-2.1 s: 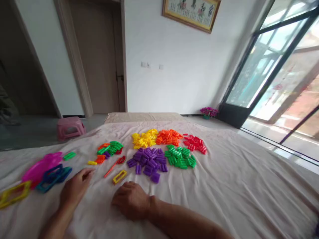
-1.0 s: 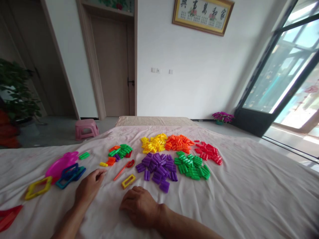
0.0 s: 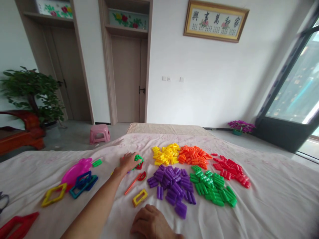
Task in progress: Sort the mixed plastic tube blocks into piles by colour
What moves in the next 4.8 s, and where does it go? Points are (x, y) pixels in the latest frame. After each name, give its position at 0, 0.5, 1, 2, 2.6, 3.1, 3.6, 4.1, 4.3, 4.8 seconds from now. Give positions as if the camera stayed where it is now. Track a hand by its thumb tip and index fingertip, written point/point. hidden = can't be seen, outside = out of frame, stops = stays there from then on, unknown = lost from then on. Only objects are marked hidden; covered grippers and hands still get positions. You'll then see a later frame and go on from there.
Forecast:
green tube block: (97, 163) (97, 163) (103, 168) (117, 179) hidden hidden hidden hidden hidden hidden
green tube block: hidden (141, 176) (141, 176) (141, 176) (140, 177) (155, 171) (204, 169) hidden hidden hidden
green tube block: hidden (131, 190) (131, 190) (131, 190) (131, 190) (131, 190) (131, 190) (131, 190) (131, 190) (127, 197)
small orange tube block: (126, 164) (126, 172) (123, 179) stops
left hand: (140, 160)/(139, 155) (125, 165)/(125, 161) (115, 165)/(112, 162) (120, 179)/(123, 176) (108, 188)/(112, 183) stops
right hand: (135, 235)/(131, 233) (136, 233)/(131, 235) (135, 233)/(131, 235) (138, 233)/(131, 237) (140, 181)/(138, 173) (154, 176)/(152, 165) (204, 172)/(205, 164) (155, 183)/(151, 177) (137, 199)/(133, 188) (135, 198)/(132, 192)

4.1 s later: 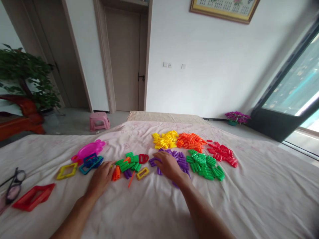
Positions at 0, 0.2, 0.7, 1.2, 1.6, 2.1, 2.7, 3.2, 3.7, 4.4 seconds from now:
green tube block: (137, 167) (137, 167) (134, 170) (134, 171) (142, 164) (184, 146) hidden hidden hidden hidden
right hand: (157, 161)/(153, 157) (141, 174)/(137, 166) (139, 173)/(136, 169) (137, 175)/(135, 168) (143, 166)/(141, 164) (187, 148)/(185, 145) (190, 145)/(187, 141) (137, 176)/(132, 174) (126, 183)/(125, 178) (132, 177)/(129, 175)

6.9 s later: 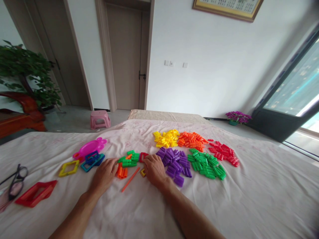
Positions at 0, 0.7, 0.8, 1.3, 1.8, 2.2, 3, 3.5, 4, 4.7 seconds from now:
green tube block: hidden hidden hidden hidden hidden hidden hidden (138, 167) (162, 150) hidden
orange tube block: (124, 173) (124, 173) (124, 173) (124, 173) (124, 173) (124, 173) (131, 175) (130, 182) stops
orange tube block: (120, 170) (120, 170) (120, 170) (120, 170) (120, 170) (120, 170) (129, 171) (128, 176) stops
left hand: (116, 164)/(120, 160) (117, 164)/(120, 160) (117, 165)/(120, 160) (117, 164)/(120, 160) (117, 165)/(120, 161) (118, 167)/(123, 160) (128, 167)/(130, 165) (132, 167)/(132, 164) (128, 166)/(126, 163) (128, 167)/(126, 162)
right hand: (145, 164)/(143, 164) (144, 166)/(141, 160) (144, 165)/(142, 160) (144, 166)/(142, 161) (144, 166)/(142, 160) (147, 167)/(144, 163) (138, 168)/(139, 165) (136, 170)/(136, 167) (161, 152)/(160, 148) (176, 147)/(174, 144)

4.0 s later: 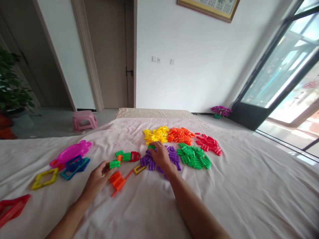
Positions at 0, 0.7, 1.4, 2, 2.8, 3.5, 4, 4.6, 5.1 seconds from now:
green tube block: (115, 164) (116, 164) (128, 162) (198, 139) hidden hidden hidden hidden hidden
green tube block: (127, 157) (127, 157) (127, 157) (127, 157) (126, 156) (146, 149) (190, 148) hidden hidden
green tube block: hidden hidden (113, 162) (113, 162) (115, 164) (115, 165) (114, 165) (123, 170) (148, 151)
left hand: (116, 168)/(114, 164) (116, 168)/(114, 164) (121, 172)/(121, 168) (111, 165)/(111, 165) (113, 168)/(116, 161) (113, 168)/(113, 163) (112, 168)/(112, 164) (120, 172)/(120, 169) (108, 164)/(109, 163)
right hand: (151, 149)/(149, 145) (165, 142)/(162, 140) (133, 163)/(133, 164) (198, 142)/(195, 142) (129, 160)/(125, 155) (144, 154)/(144, 144) (188, 147)/(192, 140) (133, 173)/(129, 166) (150, 153)/(147, 149)

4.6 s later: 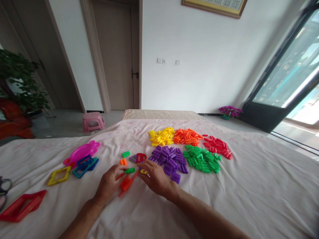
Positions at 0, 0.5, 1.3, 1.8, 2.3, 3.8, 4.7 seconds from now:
green tube block: (130, 171) (154, 153) hidden hidden hidden hidden hidden
green tube block: (126, 154) (126, 154) (126, 154) (126, 154) (136, 156) hidden hidden
purple tube block: (142, 165) (142, 165) (142, 165) (142, 165) (142, 165) hidden (172, 150)
left hand: (127, 173)/(127, 170) (115, 164)/(116, 163) (113, 163)/(114, 162) (126, 156)/(124, 155) (134, 158)/(133, 156) (112, 168)/(114, 166) (111, 168)/(114, 166)
right hand: (139, 175)/(136, 167) (156, 154)/(154, 151) (200, 143)/(196, 141) (157, 159)/(153, 158) (157, 158)/(153, 153) (142, 172)/(138, 165) (169, 149)/(168, 144)

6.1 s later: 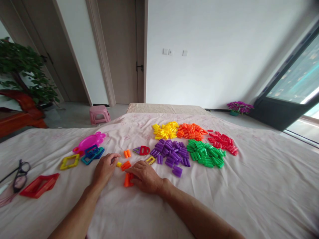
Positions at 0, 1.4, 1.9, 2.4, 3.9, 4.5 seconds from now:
orange tube block: (126, 165) (126, 165) (131, 163) hidden hidden hidden
small orange tube block: (127, 153) (127, 153) (127, 153) (127, 153) (177, 129) hidden
right hand: (132, 180)/(125, 173) (137, 164)/(131, 158) (132, 166)/(131, 161) (190, 133)/(190, 126) (177, 132)/(176, 126) (128, 169)/(129, 162)

